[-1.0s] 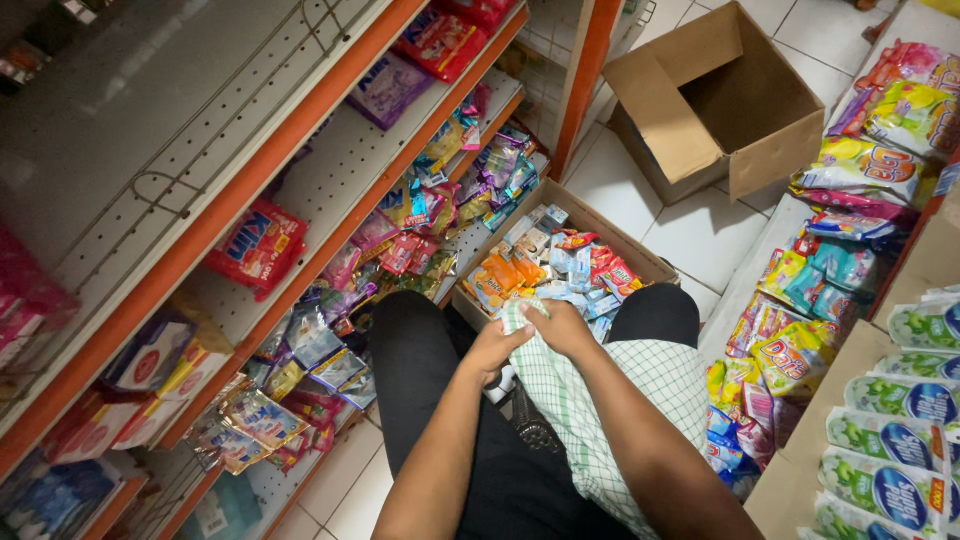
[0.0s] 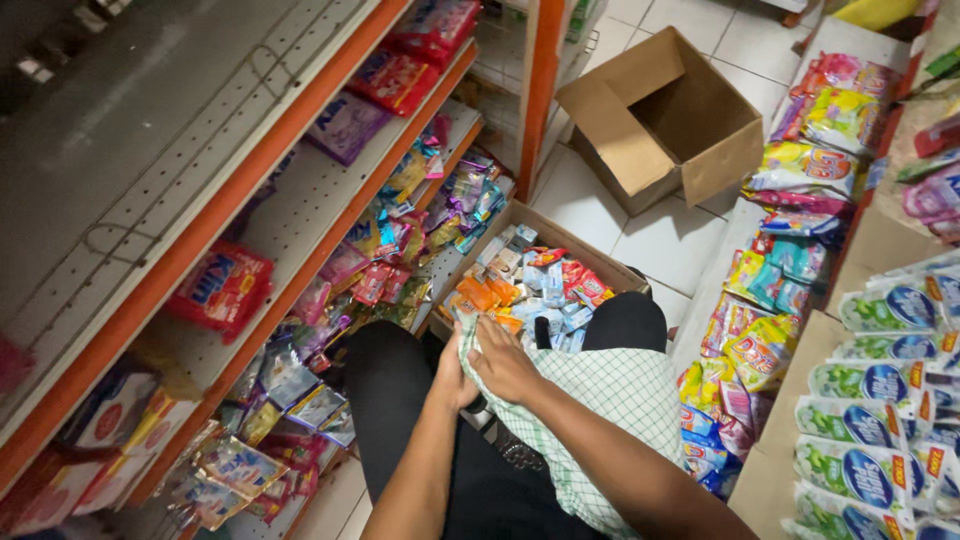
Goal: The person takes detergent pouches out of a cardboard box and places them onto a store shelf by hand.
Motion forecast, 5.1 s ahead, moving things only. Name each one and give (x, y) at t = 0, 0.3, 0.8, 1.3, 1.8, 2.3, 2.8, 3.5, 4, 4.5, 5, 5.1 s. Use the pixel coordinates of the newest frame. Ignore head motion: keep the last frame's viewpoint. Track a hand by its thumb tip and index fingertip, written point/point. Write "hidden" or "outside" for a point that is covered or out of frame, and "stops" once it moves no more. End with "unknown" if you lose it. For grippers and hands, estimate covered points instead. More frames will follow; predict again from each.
white and green checkered cloth: (597, 408) (579, 411) (575, 410) (577, 404) (579, 399) (576, 395) (593, 404) stops
left hand: (461, 325)/(485, 321) (471, 335)/(496, 335) (479, 336)/(493, 341) (483, 339)/(491, 339) (464, 326)/(489, 328) (478, 332)/(496, 334) (487, 337)/(500, 338) (486, 332)/(506, 335) (497, 344)/(508, 340) (506, 346)/(507, 337) (484, 336)/(501, 334) (482, 337)/(499, 337)
right hand: (470, 353)/(479, 321) (482, 331)/(495, 326) (490, 325)/(500, 325) (504, 315)/(513, 324) (479, 344)/(480, 332) (494, 325)/(498, 330) (522, 310)/(528, 326) (500, 343)/(510, 330) (515, 327)/(533, 311) (511, 332)/(518, 336) (503, 333)/(517, 318) (495, 341)/(512, 331)

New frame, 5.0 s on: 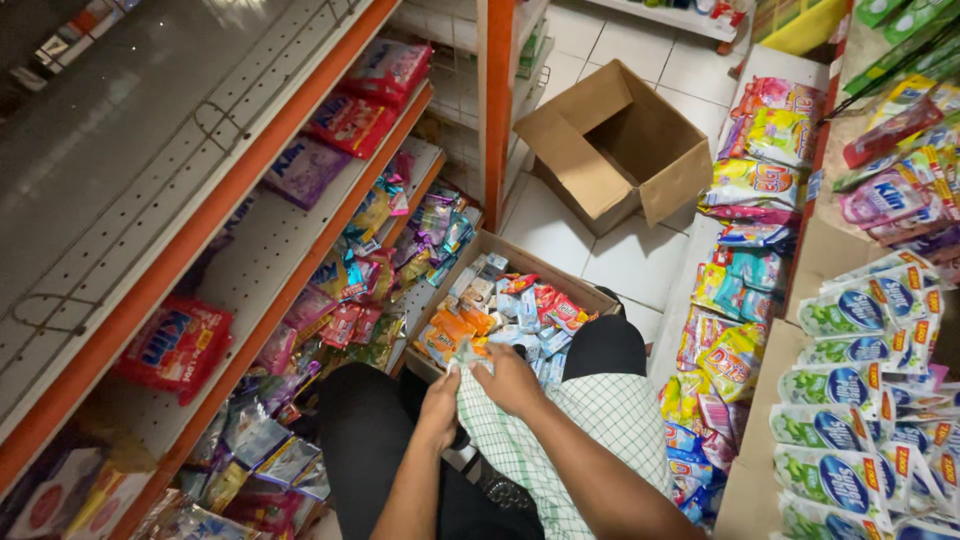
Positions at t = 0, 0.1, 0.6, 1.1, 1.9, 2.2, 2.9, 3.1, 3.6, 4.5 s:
white and green checkered cloth: (567, 429) (570, 430) (581, 434) (592, 436) (589, 436) (589, 443) (584, 444) (582, 447) (583, 446) (601, 451)
small orange detergent pouch: (453, 382) (452, 381) (449, 379) (476, 387) (472, 366) (463, 368) (458, 375) (459, 379) (470, 379) (492, 398)
left hand: (456, 370)/(473, 367) (454, 371)/(472, 370) (469, 376)/(475, 371) (491, 386)/(495, 383) (482, 382)/(491, 372) (467, 377)/(471, 375) (462, 376)/(474, 374) (463, 379)/(475, 378) (480, 381)/(491, 380) (511, 414)/(514, 411)
right hand: (473, 366)/(487, 349) (467, 375)/(483, 363) (476, 363)/(491, 355) (499, 372)/(509, 359) (497, 356)/(510, 363) (485, 369)/(498, 376) (475, 386)/(484, 393) (474, 380)/(491, 388) (486, 373)/(490, 368) (498, 359)/(501, 366)

